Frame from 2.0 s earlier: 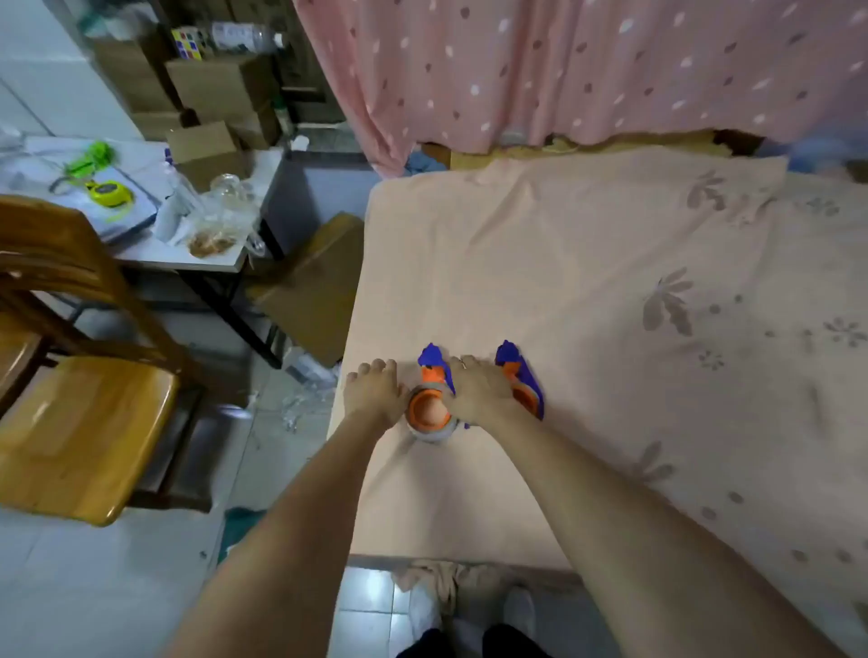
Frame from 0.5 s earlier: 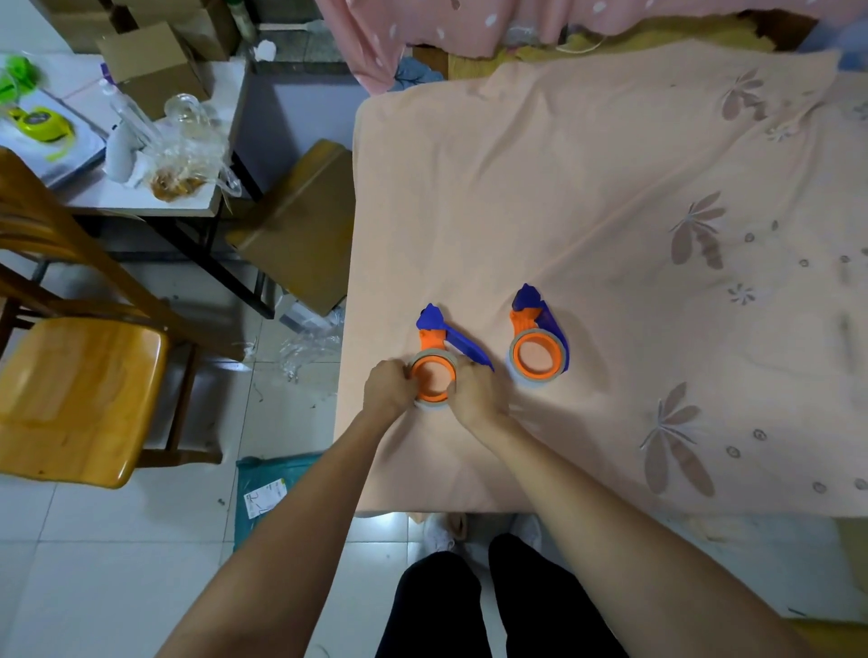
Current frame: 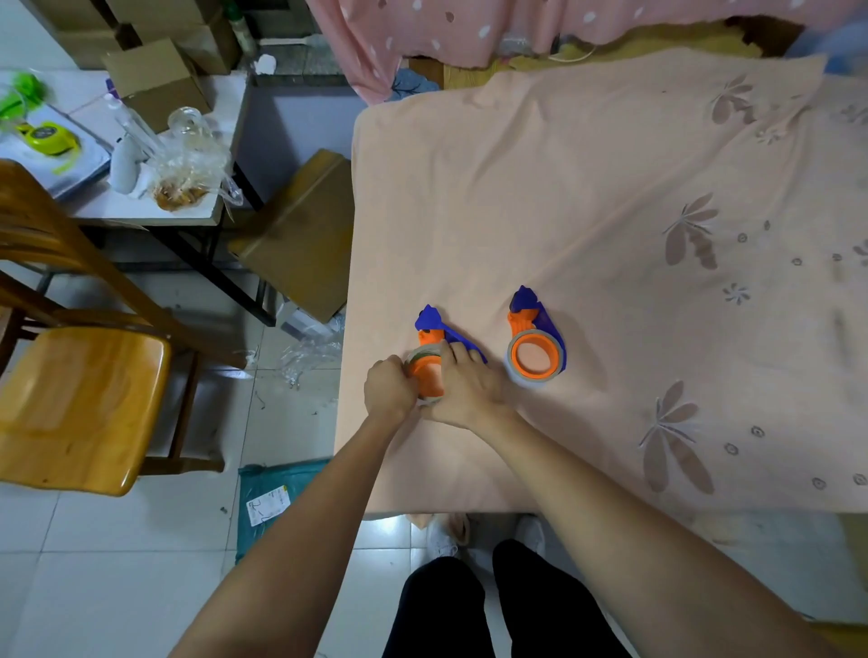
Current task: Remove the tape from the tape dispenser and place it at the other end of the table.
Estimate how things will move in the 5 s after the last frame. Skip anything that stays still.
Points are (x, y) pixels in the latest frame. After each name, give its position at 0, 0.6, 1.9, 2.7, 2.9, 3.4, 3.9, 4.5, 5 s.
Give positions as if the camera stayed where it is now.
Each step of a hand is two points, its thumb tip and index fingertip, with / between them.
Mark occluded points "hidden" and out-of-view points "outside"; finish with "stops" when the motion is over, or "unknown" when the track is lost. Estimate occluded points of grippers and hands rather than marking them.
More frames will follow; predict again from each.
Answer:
white tape roll with green core: (429, 373) (456, 341) outside outside outside outside outside outside outside
left hand: (403, 385)/(403, 382) (411, 310)/(387, 299) outside outside outside outside outside outside outside
right hand: (418, 407)/(444, 344) (449, 365)/(459, 305) outside outside outside outside outside outside outside

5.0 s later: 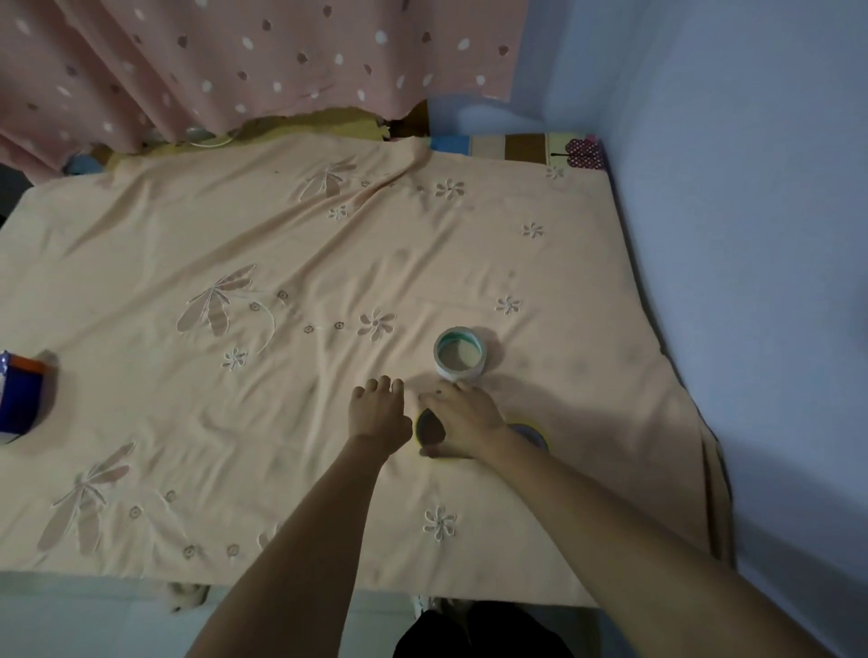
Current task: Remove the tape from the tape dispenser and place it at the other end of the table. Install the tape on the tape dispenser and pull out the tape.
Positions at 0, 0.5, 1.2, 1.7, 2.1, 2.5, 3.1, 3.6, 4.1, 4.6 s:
yellow tape roll: (435, 429) (445, 400) (58, 439) outside outside outside outside outside outside outside
left hand: (393, 416)/(393, 397) (383, 399)/(380, 377) outside outside outside outside outside outside outside outside
right hand: (422, 451)/(429, 403) (439, 429)/(436, 371) (12, 507)/outside outside outside outside outside outside outside outside

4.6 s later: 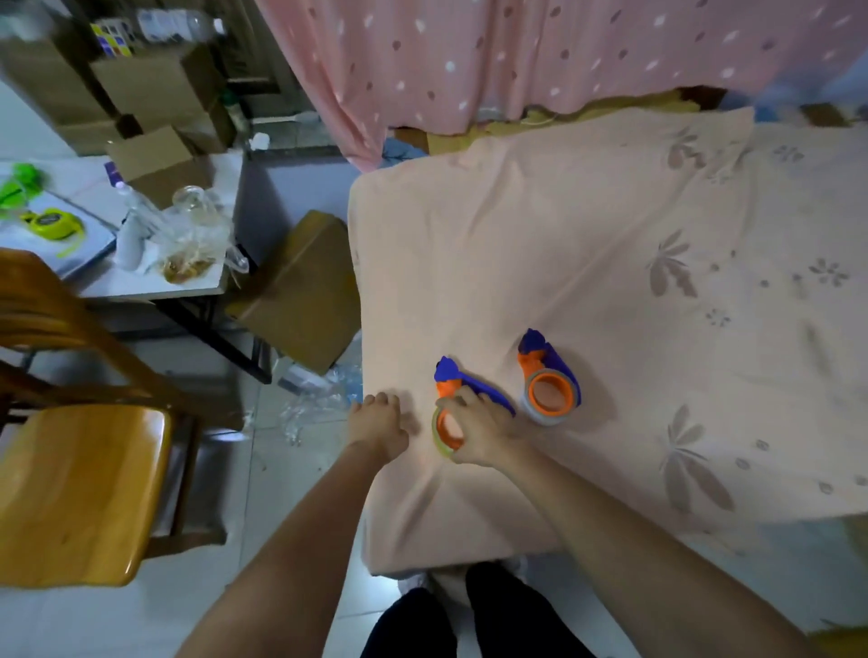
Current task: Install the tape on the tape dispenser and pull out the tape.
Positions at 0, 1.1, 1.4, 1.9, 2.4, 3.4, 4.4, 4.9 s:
blue and orange tape dispenser: (454, 389) (456, 402) (457, 403) (454, 378) (460, 353) (466, 351) (475, 357) (475, 367)
yellow tape roll: (452, 429) (458, 430) (458, 433) (452, 417) (460, 406) (460, 404) (476, 407) (470, 418)
left hand: (395, 429)/(391, 405) (441, 437)/(435, 430) (439, 439)/(436, 432) (451, 398)/(461, 403) (469, 381)/(484, 390) (460, 361)/(483, 395) (475, 381)/(490, 381) (459, 370)/(487, 401)
right hand: (455, 456)/(441, 402) (471, 426)/(487, 399) (474, 425)/(487, 401) (470, 419)/(466, 408) (468, 376)/(467, 386) (459, 399)/(464, 390) (475, 391)/(472, 378) (465, 421)/(467, 407)

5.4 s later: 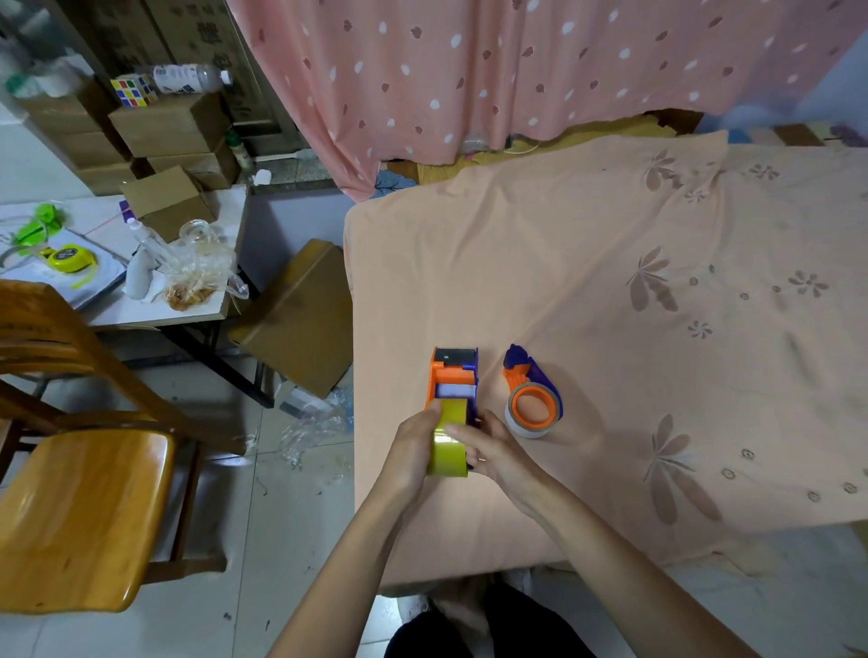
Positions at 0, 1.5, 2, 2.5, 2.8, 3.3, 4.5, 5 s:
blue and orange tape dispenser: (454, 387) (470, 354) (465, 351) (463, 343) (462, 347) (460, 358) (476, 364) (481, 363)
yellow tape roll: (449, 437) (464, 401) (461, 399) (462, 394) (461, 397) (462, 408) (478, 419) (482, 420)
left hand: (438, 400)/(469, 428) (458, 359)/(483, 396) (455, 367)/(478, 394) (438, 356)/(486, 372) (436, 356)/(490, 376) (438, 366)/(493, 389) (475, 392)/(499, 413) (480, 392)/(503, 414)
right hand: (442, 429)/(450, 432) (455, 408)/(460, 385) (454, 381)/(458, 384) (460, 383)/(467, 354) (461, 381)/(462, 367) (461, 387)/(461, 379) (491, 338)/(495, 352) (487, 322)/(492, 334)

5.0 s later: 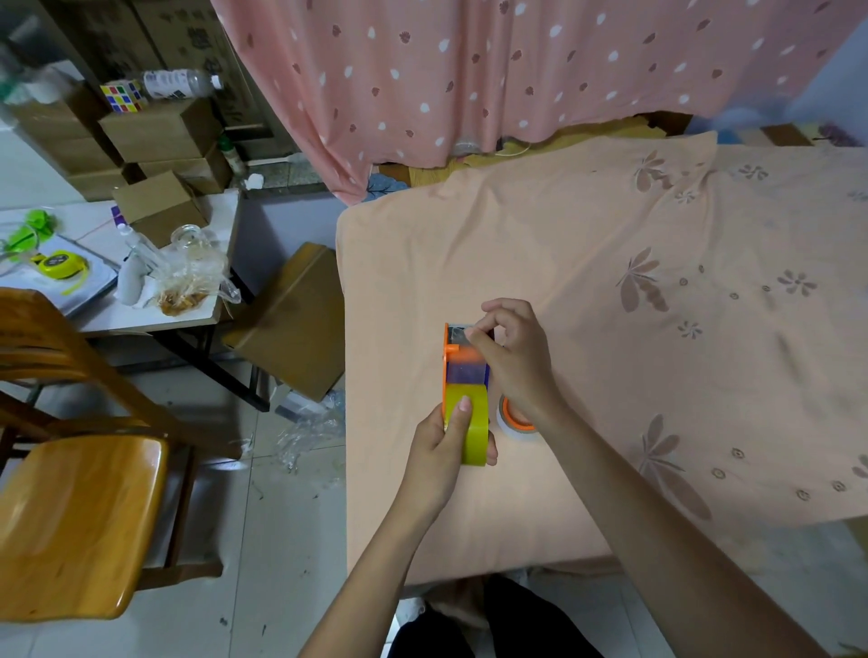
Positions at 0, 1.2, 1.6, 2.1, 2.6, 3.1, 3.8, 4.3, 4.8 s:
blue and orange tape dispenser: (465, 366) (472, 374) (472, 391) (430, 348) (442, 318) (441, 313) (445, 329) (484, 334) (650, 323)
yellow tape roll: (467, 423) (457, 436) (453, 454) (418, 402) (436, 361) (438, 355) (434, 367) (483, 369) (655, 355)
left hand: (464, 396)/(488, 417) (431, 394)/(474, 450) (420, 411)/(460, 481) (385, 369)/(417, 420) (396, 332)/(433, 376) (394, 324)/(435, 362) (441, 352)/(442, 358) (463, 362)/(465, 384) (632, 345)/(631, 360)
right hand: (473, 326)/(477, 338) (487, 240)/(493, 248) (520, 218)/(525, 226) (491, 377)/(491, 372) (471, 366)/(460, 371) (482, 352)/(467, 367) (459, 373)/(466, 396) (511, 368)/(519, 377) (679, 356)/(687, 371)

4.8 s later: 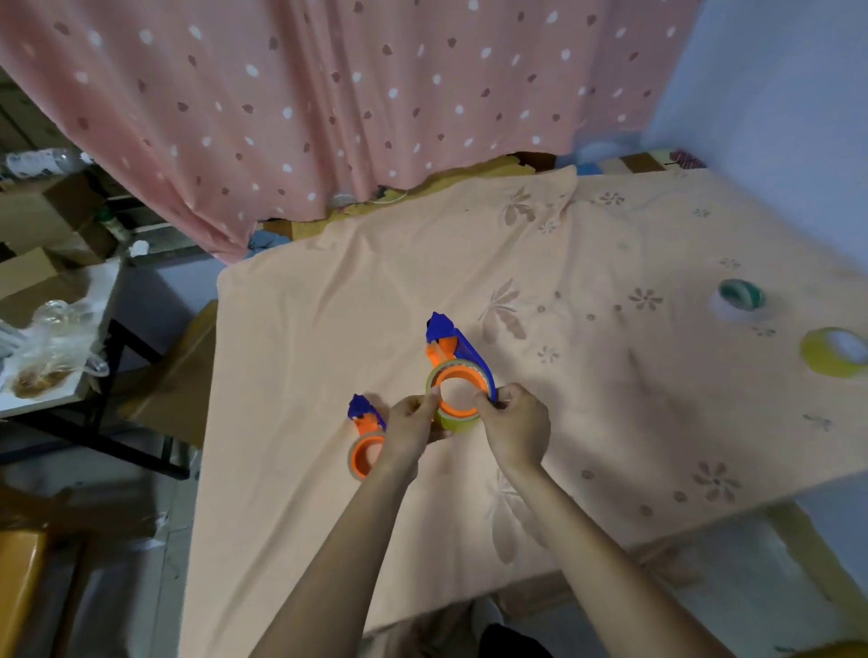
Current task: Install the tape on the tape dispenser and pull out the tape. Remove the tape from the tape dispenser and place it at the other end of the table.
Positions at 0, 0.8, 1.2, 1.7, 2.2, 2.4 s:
blue and orange tape dispenser: (454, 362) (491, 364) (490, 376) stops
yellow tape roll: (458, 393) (492, 388) (492, 397) stops
left hand: (437, 387)/(439, 401) (475, 379)/(479, 402) (475, 393)/(470, 409) (471, 395)/(465, 411) (474, 394)/(470, 410) (459, 394)/(456, 406)
right hand: (480, 393)/(489, 406) (507, 388)/(514, 404) (508, 398)/(514, 415) (507, 403)/(509, 423) stops

